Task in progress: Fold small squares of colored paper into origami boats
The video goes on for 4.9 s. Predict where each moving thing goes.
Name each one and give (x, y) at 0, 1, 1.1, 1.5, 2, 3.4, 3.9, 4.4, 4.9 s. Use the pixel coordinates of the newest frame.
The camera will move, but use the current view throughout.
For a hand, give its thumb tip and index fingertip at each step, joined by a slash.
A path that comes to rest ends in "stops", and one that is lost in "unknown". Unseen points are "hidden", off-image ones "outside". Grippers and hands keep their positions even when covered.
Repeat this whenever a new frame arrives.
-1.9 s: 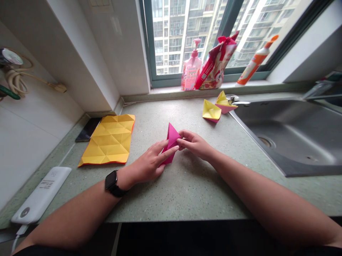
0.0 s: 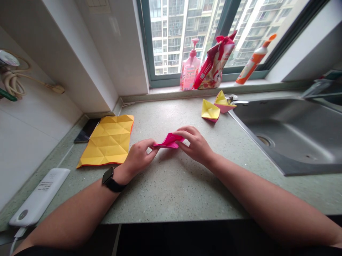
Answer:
magenta paper boat: (171, 142) (171, 143) (171, 143) (174, 141) (176, 140) hidden (238, 108) (220, 108) (204, 115)
yellow and magenta paper boat: (210, 111) (210, 111) (210, 111) (210, 111) (210, 111) (210, 111) (211, 114) (170, 137) (168, 142)
left hand: (158, 148)/(157, 151) (159, 148)/(157, 150) (159, 147)/(157, 148) (157, 148)/(155, 146) (158, 150)/(157, 146) (202, 132)/(202, 122) (209, 119)/(209, 120) (163, 145)/(168, 145) (157, 139)/(158, 138)
right hand: (176, 141)/(170, 137) (174, 146)/(175, 148) (175, 144)/(176, 146) (179, 138)/(178, 141) (179, 135)/(180, 136) unknown

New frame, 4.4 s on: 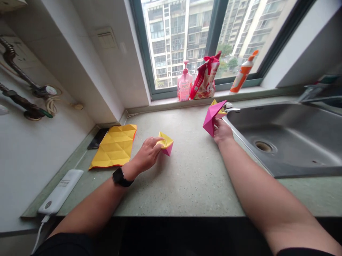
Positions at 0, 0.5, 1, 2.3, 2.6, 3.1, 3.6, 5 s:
magenta paper boat: (212, 117) (197, 123) (192, 125) (187, 125) (185, 128) (180, 133) (177, 139) (178, 144)
yellow and magenta paper boat: (166, 144) (165, 148) (169, 151) (169, 147) (171, 148) (171, 148) (169, 149) (166, 150)
left hand: (160, 150)/(164, 150) (155, 146)/(157, 144) (155, 152)/(164, 147) (157, 150)/(160, 150) (157, 150)/(160, 147) (158, 150)/(160, 147) (158, 150)/(160, 146) (157, 148)/(160, 149)
right hand: (212, 118)/(215, 119) (197, 122)/(201, 123) (191, 124)/(196, 125) (188, 126)/(189, 127) (186, 128)/(187, 129) (180, 131)/(184, 133) (177, 136)/(182, 138) (179, 138)/(181, 140)

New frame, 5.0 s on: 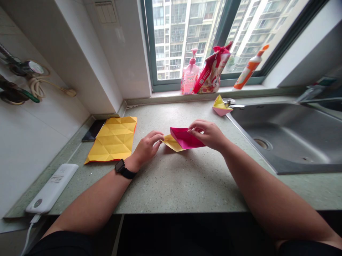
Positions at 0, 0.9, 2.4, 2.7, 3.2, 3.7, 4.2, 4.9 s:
magenta paper boat: (185, 138) (184, 140) (178, 143) (177, 142) (176, 141) (175, 140) (174, 140) (172, 139)
left hand: (162, 142)/(165, 143) (164, 143)/(168, 142) (165, 144)/(169, 142) (165, 144)/(169, 143) (165, 142)/(169, 140) (161, 141)/(164, 142) (160, 142)/(166, 138) (158, 141)/(161, 135)
right hand: (187, 131)/(189, 134) (191, 132)/(188, 136) (185, 136)/(184, 141) (182, 140)/(180, 143) (181, 139)/(179, 143) (186, 139)/(183, 141) (187, 142)/(177, 138) (185, 143)/(180, 137)

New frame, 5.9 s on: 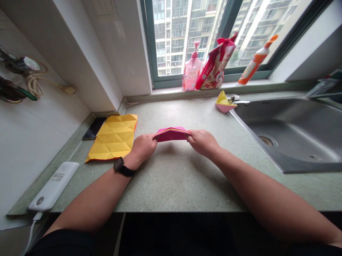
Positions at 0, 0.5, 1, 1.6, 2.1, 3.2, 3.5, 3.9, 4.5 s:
magenta paper boat: (172, 133) (171, 133) (172, 133) (172, 134) (167, 133) (166, 133) (169, 129) (205, 106) (210, 110)
left hand: (155, 139)/(158, 138) (156, 137)/(155, 141) (157, 139)/(156, 143) (156, 139)/(154, 148) (153, 135)/(147, 143) (154, 134)/(147, 142) (153, 129)/(150, 141) (159, 135)/(153, 145) (161, 138)/(152, 146)
right hand: (189, 136)/(187, 139) (189, 137)/(187, 140) (188, 136)/(187, 141) (188, 134)/(188, 137) (184, 136)/(180, 125) (185, 134)/(177, 135) (188, 130)/(186, 131) (219, 115)/(215, 114) (220, 111)/(215, 112)

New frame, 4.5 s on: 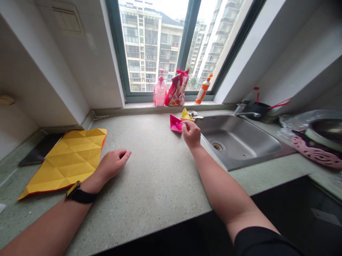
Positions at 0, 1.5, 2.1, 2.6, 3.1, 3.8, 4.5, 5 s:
creased yellow paper sheet: (69, 161) (69, 161) (69, 161) (69, 161) (77, 160) (78, 158) (93, 138) (131, 150)
left hand: (131, 153)/(122, 163) (83, 176)/(82, 174) (75, 184)/(74, 184) (73, 181)/(70, 182) (75, 182)/(72, 183) (72, 179)/(74, 178) (73, 132)/(74, 131) unknown
right hand: (183, 125)/(179, 126) (159, 143)/(156, 143) (159, 144)/(155, 144) (159, 144)/(155, 144) (158, 144)/(155, 144) (158, 144)/(155, 144) (157, 145)/(154, 144) (162, 131)/(153, 134)

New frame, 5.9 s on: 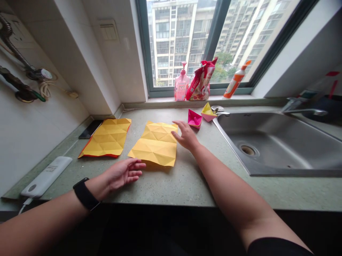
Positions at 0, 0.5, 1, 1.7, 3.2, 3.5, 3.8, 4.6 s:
left hand: (141, 161)/(140, 164) (163, 164)/(168, 159) (167, 176)/(178, 168) (165, 180)/(178, 171) (165, 180)/(176, 174) (165, 177)/(174, 170) (165, 171)/(167, 167) (139, 146)/(137, 150)
right hand: (171, 133)/(171, 124) (166, 149)/(160, 144) (157, 149)/(152, 144) (162, 118)/(165, 113) (153, 143)/(150, 136) (157, 140)/(156, 132) (160, 134)/(158, 134) (165, 126)/(160, 133)

